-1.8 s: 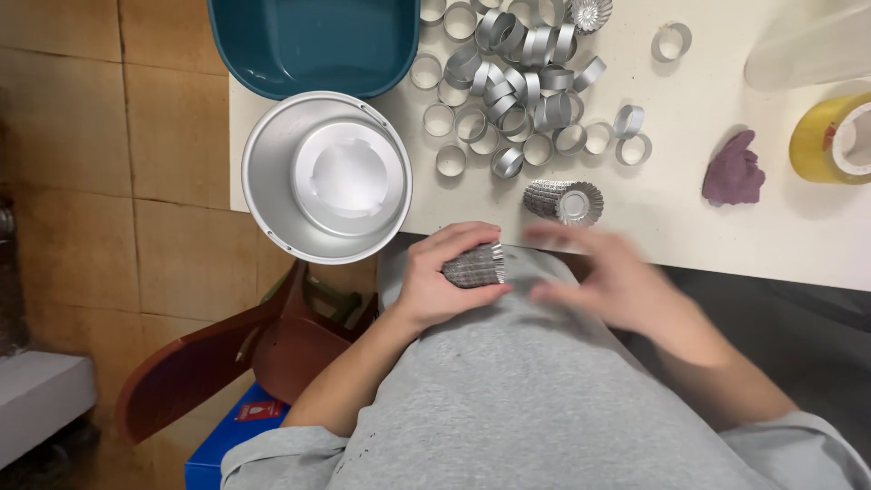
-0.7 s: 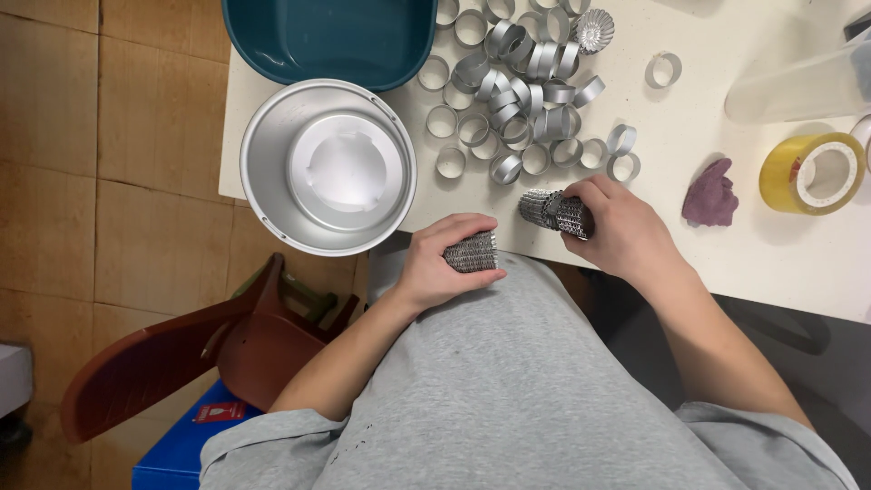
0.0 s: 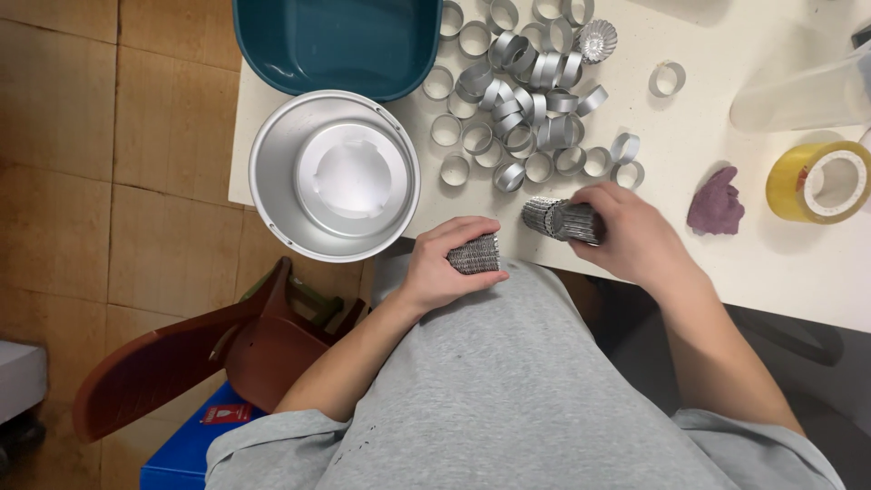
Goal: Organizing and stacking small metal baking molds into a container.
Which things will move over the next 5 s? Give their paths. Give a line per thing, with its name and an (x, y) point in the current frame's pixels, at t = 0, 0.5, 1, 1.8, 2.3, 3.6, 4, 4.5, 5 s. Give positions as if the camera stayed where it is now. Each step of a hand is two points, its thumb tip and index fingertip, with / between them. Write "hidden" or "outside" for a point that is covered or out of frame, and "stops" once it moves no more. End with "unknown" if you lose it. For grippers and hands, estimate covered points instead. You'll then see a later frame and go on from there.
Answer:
stack of fluted metal molds: (475, 255) (436, 229) (321, 154) (339, 98) (320, 116) (335, 117) stops
stack of fluted metal molds: (581, 223) (485, 212) (350, 138) (373, 96) (363, 97) (366, 99) (382, 101) stops
round aluminum cake pan: (335, 177) (335, 177) (335, 177) (335, 177) (346, 135) (349, 140) (357, 139) stops
left hand: (502, 279)/(497, 228) (459, 249)/(451, 194) (327, 169)/(312, 118) (351, 119)/(342, 76) (262, 100)/(262, 79) (235, 93)/(232, 69) (286, 125)/(285, 105) (368, 162)/(372, 144) (369, 155)/(372, 141)
right hand: (574, 242)/(577, 203) (463, 243)/(464, 192) (322, 138)/(346, 118) (352, 87)/(363, 86) (350, 97)/(361, 90) (347, 141)/(386, 102) (564, 197)/(611, 179) (531, 191)/(570, 147) (566, 210)/(590, 183)

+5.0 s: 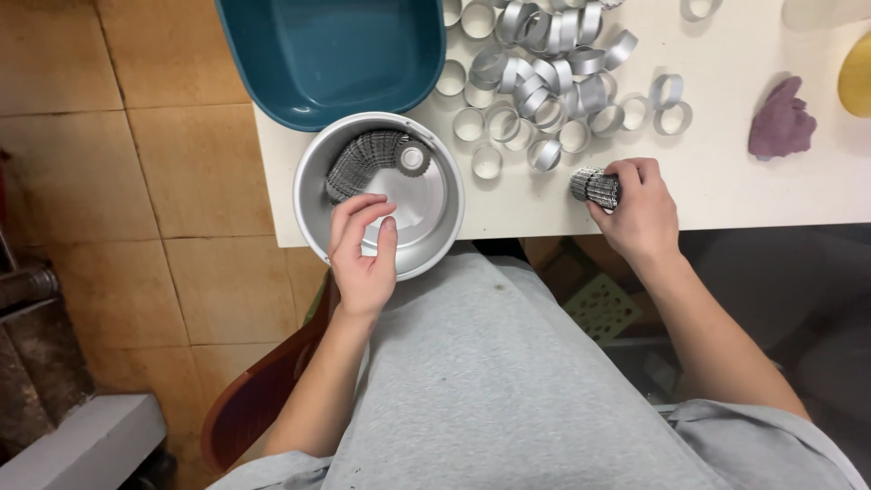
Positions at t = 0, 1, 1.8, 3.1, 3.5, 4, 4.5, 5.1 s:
stack of fluted metal molds: (350, 173) (350, 173) (339, 193) (341, 199) (345, 217) (347, 219) (345, 220) (300, 211)
stack of fluted metal molds: (391, 148) (391, 148) (358, 139) (337, 154) (324, 170) (324, 173) (319, 173) (258, 170)
stack of fluted metal molds: (608, 189) (511, 252) (389, 209) (382, 146) (361, 144) (358, 146) (349, 149) (296, 145)
round aluminum cake pan: (378, 197) (378, 197) (378, 197) (378, 197) (381, 201) (380, 202) (371, 202) (361, 199)
left hand: (389, 222)/(389, 208) (414, 222)/(413, 201) (401, 176)/(394, 175) (318, 178)/(325, 139) (309, 185)/(299, 132) (313, 186)/(305, 134) (311, 185)/(306, 132) (304, 181)/(297, 130)
right hand: (592, 205)/(610, 173) (495, 271)/(514, 224) (372, 207)/(412, 196) (371, 147)/(410, 136) (355, 152)/(391, 132) (377, 141)/(406, 132) (396, 147)/(395, 142) (433, 206)/(441, 182)

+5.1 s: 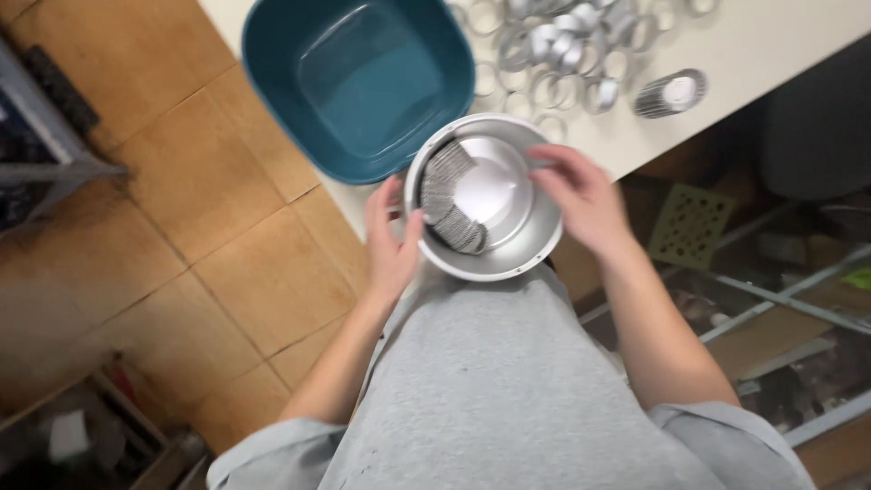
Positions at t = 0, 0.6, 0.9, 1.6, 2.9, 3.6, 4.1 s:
stack of fluted metal molds: (460, 230) (460, 230) (460, 230) (460, 230) (475, 223) stops
stack of fluted metal molds: (437, 193) (437, 193) (437, 193) (425, 198) (431, 173) (426, 183) (421, 180)
stack of fluted metal molds: (450, 162) (450, 162) (450, 162) (435, 161) (443, 144) (438, 155) (432, 151)
stack of fluted metal molds: (670, 94) (627, 103) (629, 104) (503, 174) (473, 141) stops
round aluminum cake pan: (486, 197) (471, 187) stops
left hand: (422, 214)/(396, 175) (406, 215)/(391, 198) (381, 217)/(366, 203) (430, 171)/(421, 136) (465, 190)/(460, 150) (472, 207)/(467, 175) (465, 188)/(462, 150)
right hand: (540, 177)/(535, 154) (613, 128)/(621, 93) (612, 121)/(626, 92) (496, 167)/(506, 146) (484, 126)/(488, 128) (494, 141)/(492, 126) (491, 155)/(488, 142)

